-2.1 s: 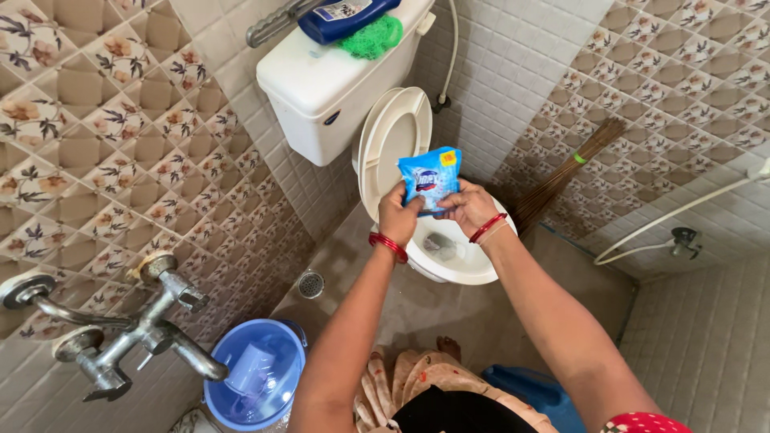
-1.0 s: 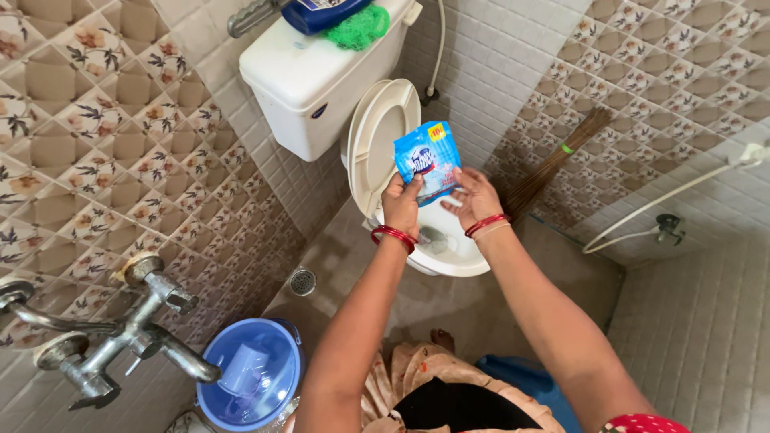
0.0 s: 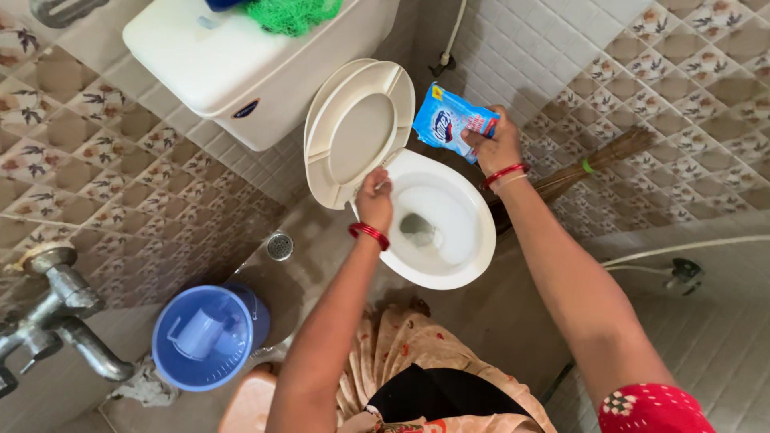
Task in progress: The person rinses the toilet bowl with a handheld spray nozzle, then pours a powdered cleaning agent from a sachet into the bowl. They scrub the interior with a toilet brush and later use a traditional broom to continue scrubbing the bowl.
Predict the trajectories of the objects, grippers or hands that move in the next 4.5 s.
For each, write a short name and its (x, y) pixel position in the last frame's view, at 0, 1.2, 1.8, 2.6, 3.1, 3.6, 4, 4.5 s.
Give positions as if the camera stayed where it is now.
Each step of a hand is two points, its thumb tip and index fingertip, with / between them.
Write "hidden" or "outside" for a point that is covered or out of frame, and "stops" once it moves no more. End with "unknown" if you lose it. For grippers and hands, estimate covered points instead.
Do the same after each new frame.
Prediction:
blue cleaning powder sachet: (454, 123) (431, 101) (406, 149) (404, 154) (393, 112) (407, 155) (394, 149) (392, 145)
left hand: (387, 180)/(382, 167) (404, 178)/(408, 170) (400, 167)/(403, 161) (390, 157)/(391, 154) (407, 137)/(407, 134) (403, 132)/(400, 121) (399, 125)/(396, 127) (392, 122)/(392, 124)
right hand: (463, 135)/(476, 117) (442, 113)/(455, 102) (424, 152)/(439, 125) (414, 132)/(413, 128) (406, 128)/(404, 135) (409, 137)/(403, 140) (415, 123)/(410, 107) (408, 120)/(407, 114)

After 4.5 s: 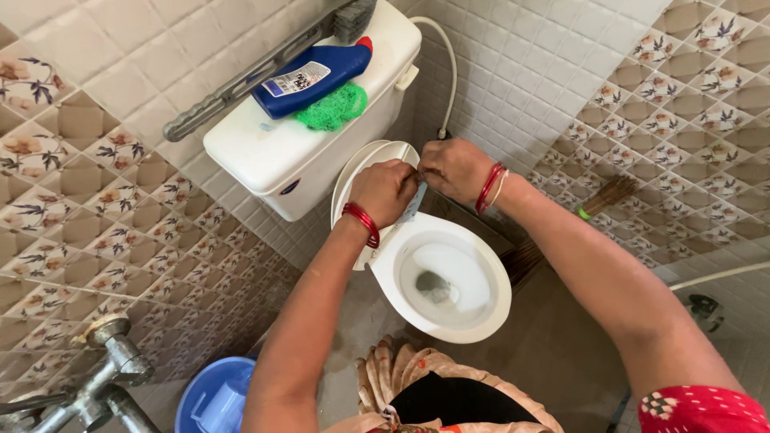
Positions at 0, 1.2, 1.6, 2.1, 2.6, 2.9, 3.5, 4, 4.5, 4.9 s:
blue cleaning powder sachet: (414, 198) (407, 198) (396, 202) (402, 203) (407, 198) (399, 188) (385, 197) (369, 202) (357, 210) (338, 213)
left hand: (414, 180)/(413, 182) (405, 166)/(411, 171) (400, 170)/(404, 174) (400, 170)/(404, 175) (397, 154)/(405, 153) (408, 164)/(410, 158) (381, 173)/(381, 169) (365, 186)/(370, 176) (352, 192)/(357, 181) (342, 198)/(342, 193)
right hand: (426, 178)/(425, 173) (422, 163)/(417, 152) (417, 176)/(410, 168) (412, 180)/(414, 175) (413, 151)/(415, 148) (416, 151)/(412, 147) (398, 179)/(392, 170) (380, 177)/(382, 175) (365, 174)/(364, 176) (346, 181)/(345, 181)

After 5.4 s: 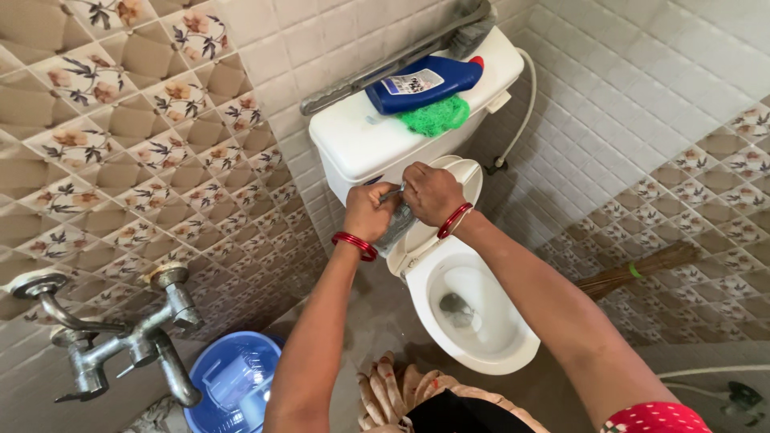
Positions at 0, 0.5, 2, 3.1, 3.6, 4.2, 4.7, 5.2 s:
blue cleaning powder sachet: (397, 219) (373, 221) (387, 203) (498, 213) (507, 196) (496, 209) (504, 221) (516, 280)
left hand: (396, 199)/(401, 190) (370, 197)/(373, 195) (373, 198)/(379, 192) (446, 207)/(456, 193) (429, 216)/(435, 205) (429, 226)/(433, 214) (433, 245)/(436, 233) (445, 276)/(451, 264)
right hand: (407, 187)/(411, 183) (389, 166)/(391, 162) (416, 168)/(416, 179) (508, 222)/(512, 205) (510, 209)/(526, 194) (504, 218)/(520, 202) (508, 232)/(519, 215) (524, 293)/(539, 278)

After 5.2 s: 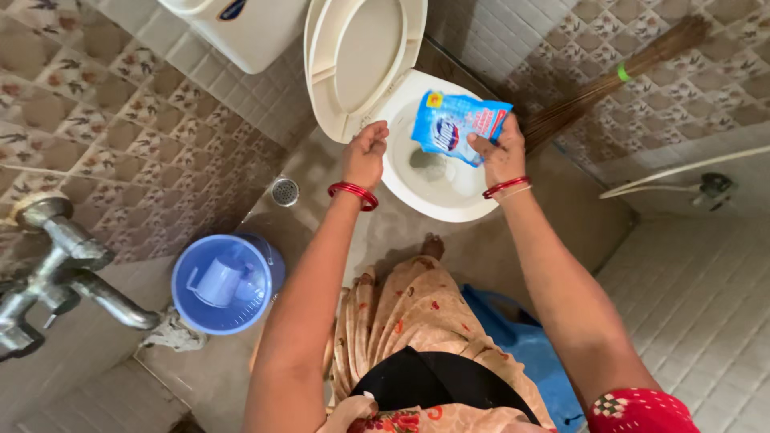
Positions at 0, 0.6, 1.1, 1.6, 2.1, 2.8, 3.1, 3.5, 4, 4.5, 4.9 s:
blue cleaning powder sachet: (460, 126) (484, 146) (469, 153) (482, 165) (542, 192) (660, 200) (687, 171) (665, 123) (624, 50) outside outside
left hand: (382, 146)/(387, 129) (394, 162)/(398, 141) (391, 164)/(396, 145) (403, 165)/(408, 146) (440, 174)/(448, 158) (499, 175)/(510, 158) (526, 159)/(535, 142) (519, 125)/(527, 108) (489, 96)/(493, 79) (452, 74)/(453, 54) (415, 76)/(414, 55)
right hand: (471, 141)/(487, 116) (488, 160)/(508, 141) (477, 168)/(498, 152) (494, 180)/(515, 161) (545, 206)/(569, 194) (647, 215)/(685, 212) (670, 188)/(710, 183) (665, 134)/(700, 122) (630, 68)/(661, 50) (586, 15)/outside outside

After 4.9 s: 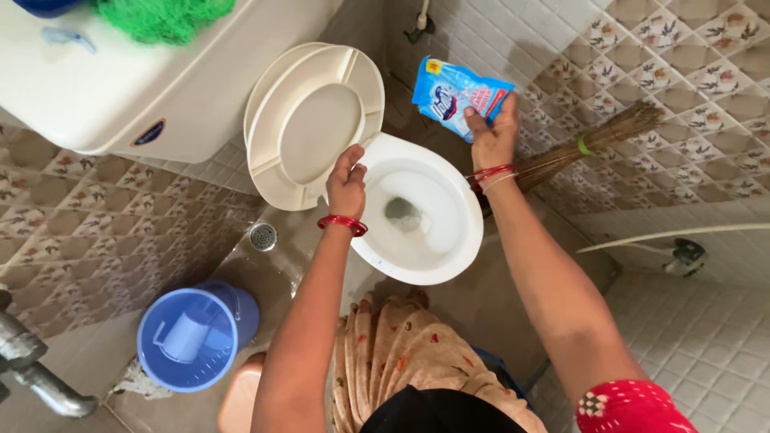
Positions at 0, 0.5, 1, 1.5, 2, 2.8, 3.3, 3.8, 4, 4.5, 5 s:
blue cleaning powder sachet: (460, 97) (457, 91) (478, 97) (469, 156) (491, 186) (533, 242) (541, 202) (528, 149) (504, 133) (498, 103) (470, 157)
left hand: (362, 170)/(360, 149) (346, 179)/(344, 159) (343, 186)/(342, 166) (358, 199)/(359, 178) (370, 223)/(372, 202) (406, 242)/(411, 221) (413, 225)/(417, 204) (396, 204)/(398, 184) (386, 204)/(387, 181) (362, 201)/(360, 178) (350, 201)/(348, 179)
right hand: (471, 110)/(492, 95) (456, 119)/(481, 98) (481, 113)/(507, 94) (476, 167)/(492, 155) (486, 207)/(503, 193) (543, 244)/(561, 235) (554, 212)/(574, 214) (541, 154)/(555, 157) (525, 145)/(541, 138) (494, 122)/(511, 114) (485, 161)/(499, 158)

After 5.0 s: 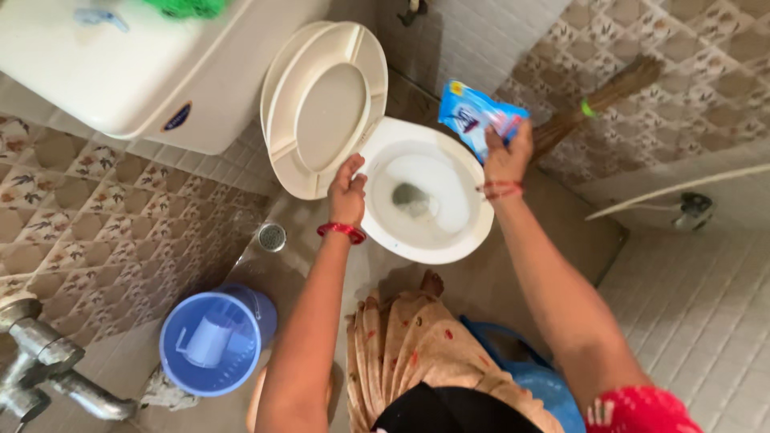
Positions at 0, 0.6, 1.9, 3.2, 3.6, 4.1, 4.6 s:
blue cleaning powder sachet: (480, 119) (493, 137) (457, 144) (488, 114) (519, 150) (547, 160) (539, 140)
left hand: (362, 174)/(359, 153) (395, 172)/(389, 154) (382, 142)/(382, 136) (369, 166)/(368, 157) (400, 177)/(396, 167) (428, 181)/(424, 173) (457, 158)/(448, 135)
right hand: (495, 122)/(509, 117) (499, 148)/(511, 135) (470, 152)/(473, 138) (498, 123)/(504, 121) (519, 167)/(523, 168) (559, 160)/(567, 162) (548, 146)/(550, 136)

